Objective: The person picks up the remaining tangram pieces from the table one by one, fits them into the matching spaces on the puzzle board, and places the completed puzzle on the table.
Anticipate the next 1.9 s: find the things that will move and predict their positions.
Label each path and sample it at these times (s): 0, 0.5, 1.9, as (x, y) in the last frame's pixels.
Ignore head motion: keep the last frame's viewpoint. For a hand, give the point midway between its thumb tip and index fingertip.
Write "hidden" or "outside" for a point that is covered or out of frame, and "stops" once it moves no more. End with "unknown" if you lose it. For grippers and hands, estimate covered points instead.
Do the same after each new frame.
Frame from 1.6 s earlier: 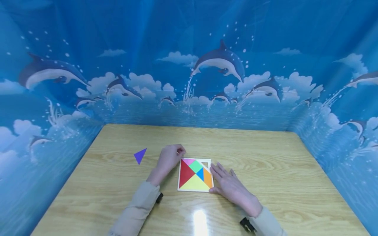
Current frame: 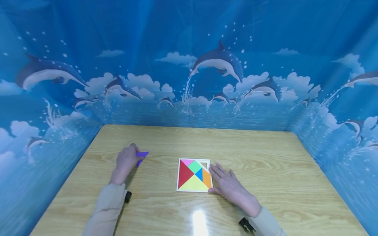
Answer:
purple triangular tangram piece: (141, 157) (163, 150) (206, 165)
left hand: (140, 155) (163, 147) (207, 160)

